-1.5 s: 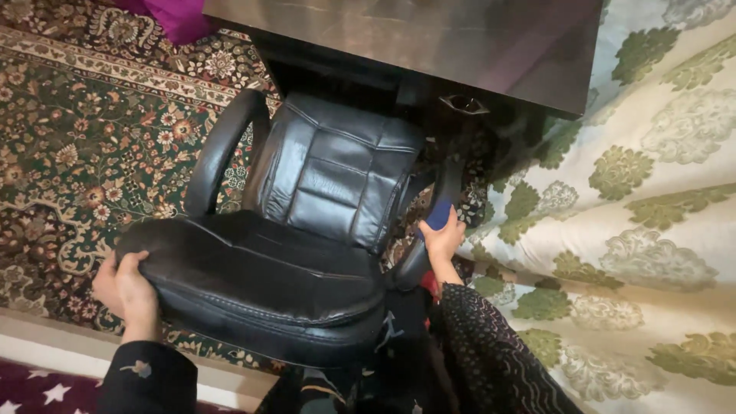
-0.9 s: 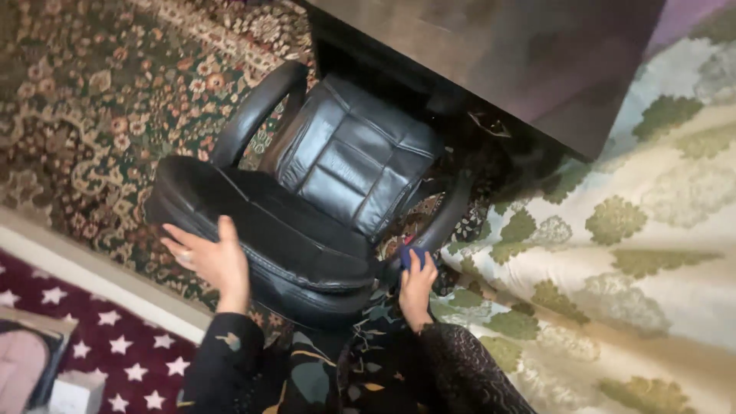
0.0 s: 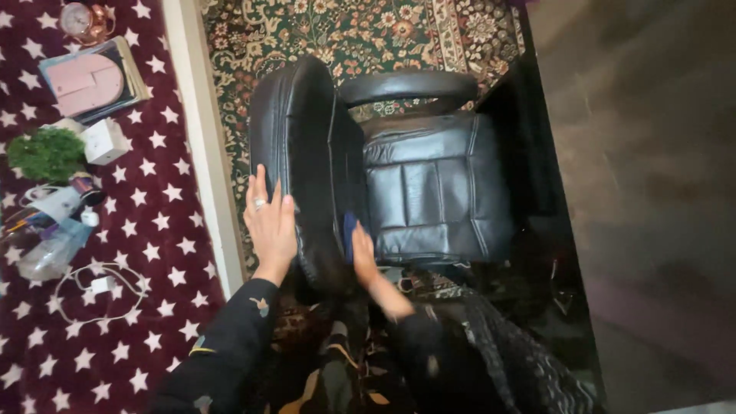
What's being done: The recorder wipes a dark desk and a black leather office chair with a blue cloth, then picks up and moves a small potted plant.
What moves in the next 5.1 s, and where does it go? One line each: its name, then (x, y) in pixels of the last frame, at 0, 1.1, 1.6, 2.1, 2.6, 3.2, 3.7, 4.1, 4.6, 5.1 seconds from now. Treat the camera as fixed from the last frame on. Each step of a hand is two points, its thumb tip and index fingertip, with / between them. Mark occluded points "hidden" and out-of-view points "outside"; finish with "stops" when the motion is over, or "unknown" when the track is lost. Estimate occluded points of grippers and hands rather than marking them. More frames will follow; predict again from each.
blue cloth: (350, 233) (262, 79) (275, 218) (264, 246) (264, 80) (264, 169) (273, 281) (281, 327) (291, 322) (256, 235)
black leather office chair: (374, 184) (359, 188) (362, 185) (369, 181) (353, 192) (360, 192) (357, 187) stops
left hand: (290, 197)/(284, 179) (325, 205)/(302, 173) (237, 261)/(260, 246) (264, 241)/(276, 235) (246, 250)/(260, 246) (245, 256)/(260, 252) (221, 276)/(231, 264) (268, 270)/(267, 260) (266, 265)/(267, 260) (278, 253)/(278, 249)
right hand: (352, 234)/(354, 222) (266, 89)/(270, 54) (262, 251)/(242, 226) (251, 272)/(236, 260) (244, 100)/(252, 101) (243, 188)/(248, 183) (254, 314)/(256, 306) (261, 303)/(252, 303) (255, 300)/(257, 276) (246, 262)/(237, 255)

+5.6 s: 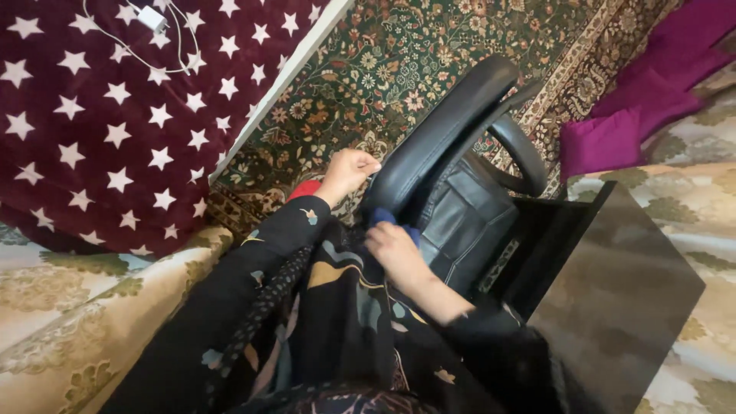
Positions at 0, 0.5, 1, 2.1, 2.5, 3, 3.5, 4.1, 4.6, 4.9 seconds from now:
blue cloth: (391, 224) (415, 113) (398, 148) (487, 54) (435, 129) (492, 201) (454, 137) (413, 193) (436, 145) (382, 197)
black leather office chair: (454, 178) (454, 178) (454, 178) (454, 178) (454, 178) (459, 193) (458, 181) (452, 187) (454, 177) (456, 178)
left hand: (380, 171)/(380, 167) (379, 169)/(379, 165) (374, 169)/(379, 165) (378, 167)/(376, 165) (373, 171)/(375, 168) (458, 183)/(463, 135) (446, 174)/(456, 129) (450, 177)/(458, 133) (441, 166)/(450, 126) (438, 171)/(449, 129)
right hand: (374, 243)/(366, 242) (419, 113)/(436, 92) (395, 150)/(413, 126) (476, 57)/(504, 52) (430, 141)/(440, 121) (488, 211)/(497, 194) (455, 149)/(466, 135) (410, 200)/(426, 185) (425, 149)/(435, 145) (384, 196)/(383, 196)

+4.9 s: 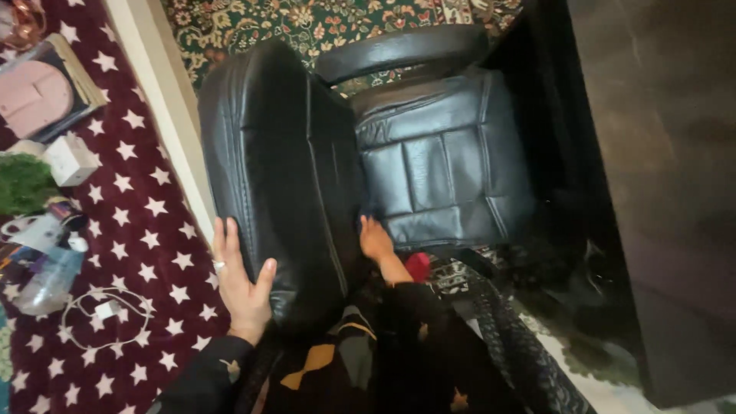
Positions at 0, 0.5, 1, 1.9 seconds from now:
blue cloth: (360, 222) (451, 201) (399, 215) (384, 167)
black leather office chair: (357, 178) (368, 188) (363, 186) (364, 171)
left hand: (277, 264)/(234, 224) (289, 261)/(246, 222) (290, 254)/(253, 215) (276, 263)/(254, 213)
right hand: (358, 221)/(363, 216) (451, 205)/(458, 188) (406, 236)/(391, 220) (383, 195)/(378, 177)

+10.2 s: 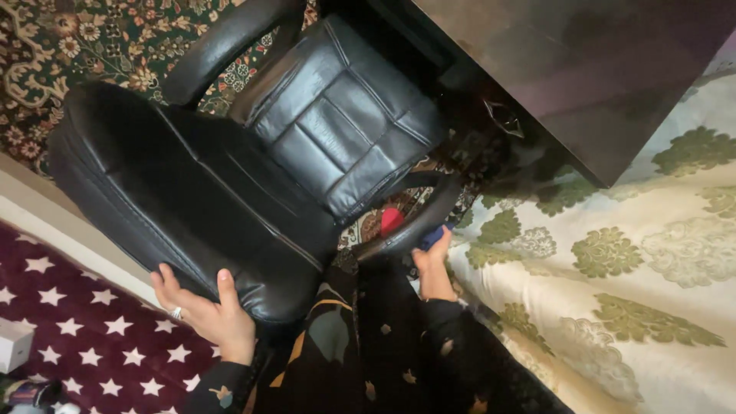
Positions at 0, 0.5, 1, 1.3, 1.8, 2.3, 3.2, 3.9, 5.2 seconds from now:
blue cloth: (432, 238) (433, 223) (452, 191) (285, 124) (223, 203) (133, 228) (211, 312) (193, 317) (191, 340)
black leather office chair: (265, 173) (232, 156) (218, 143) (195, 193) (192, 260) (181, 251) (212, 235) (231, 252) (225, 271)
left hand: (223, 275)/(164, 269) (209, 256)/(150, 248) (215, 244)/(148, 236) (204, 249)/(136, 242) (207, 261)/(140, 259) (165, 278)/(143, 255) (170, 282)/(182, 268) (198, 309)/(207, 292) (202, 311)/(219, 286)
right hand: (444, 224)/(433, 223) (441, 212)/(429, 210) (439, 197)/(457, 195) (291, 146)/(296, 119) (230, 212)/(225, 196) (136, 241)/(101, 208) (242, 331)/(185, 312) (202, 337)/(175, 299) (220, 345)/(169, 347)

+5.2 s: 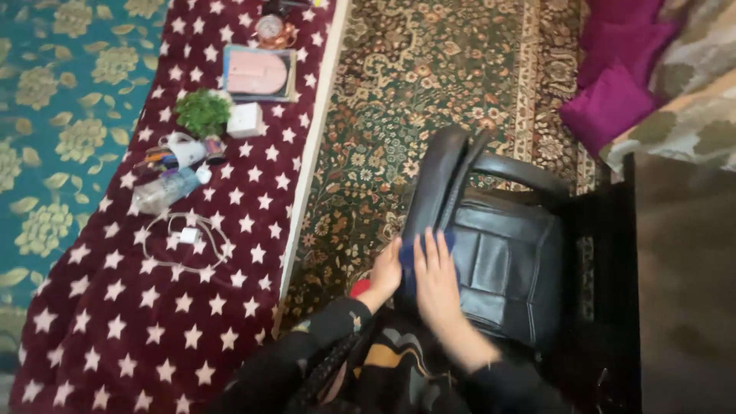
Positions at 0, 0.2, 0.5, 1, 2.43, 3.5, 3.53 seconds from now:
blue cloth: (423, 247) (438, 171) (428, 224) (447, 146) (440, 366) (343, 219) (337, 210)
black leather office chair: (477, 247) (469, 242) (473, 241) (478, 230) (491, 268) (469, 248) (469, 248)
left hand: (396, 241)/(400, 241) (401, 238)/(407, 242) (396, 243)/(402, 249) (397, 238)/(400, 238) (400, 242)/(401, 238) (176, 262)/(188, 257) (171, 254)/(184, 249)
right hand: (422, 266)/(416, 237) (429, 170)/(426, 147) (418, 233)/(415, 216) (458, 152)/(461, 140) (451, 366)/(440, 348) (353, 212)/(352, 194) (346, 199)/(343, 186)

